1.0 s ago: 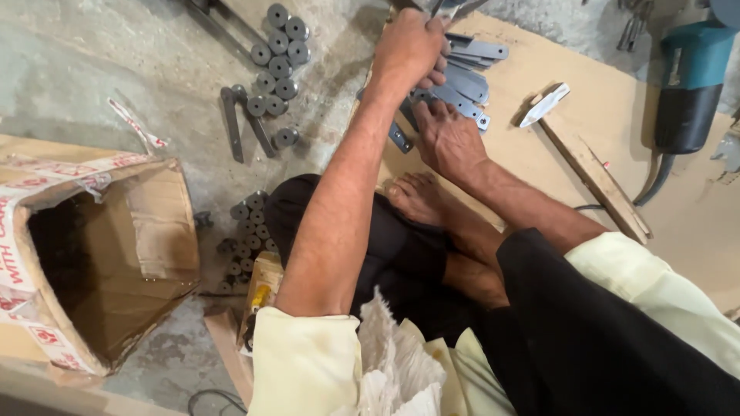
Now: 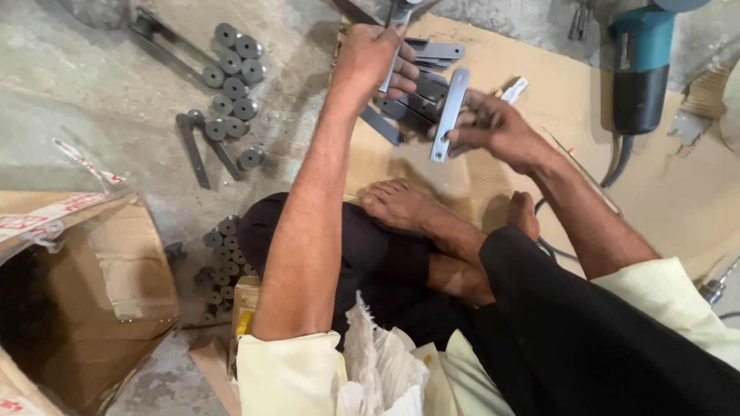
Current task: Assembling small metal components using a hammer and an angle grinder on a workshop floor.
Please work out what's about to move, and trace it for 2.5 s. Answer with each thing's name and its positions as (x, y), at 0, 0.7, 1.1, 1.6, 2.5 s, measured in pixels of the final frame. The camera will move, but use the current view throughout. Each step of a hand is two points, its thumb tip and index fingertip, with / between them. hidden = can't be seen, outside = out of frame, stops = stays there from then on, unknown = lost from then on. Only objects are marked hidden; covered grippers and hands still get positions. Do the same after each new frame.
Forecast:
flat metal strip with holes: (449, 113) (430, 22) (430, 17) (413, 29) (388, 24)
metal arm assembly with round disc: (394, 38) (389, 4) (391, 11) (394, 17) (378, 24)
left hand: (400, 26)/(410, 57) (393, 16)/(404, 46) (393, 16)/(405, 46) (391, 18)/(401, 35) (392, 33)/(387, 71)
right hand: (450, 135)/(437, 108) (424, 2)/(427, 29) outside/(430, 21) (407, 1)/(409, 28) (430, 27)/(437, 31)

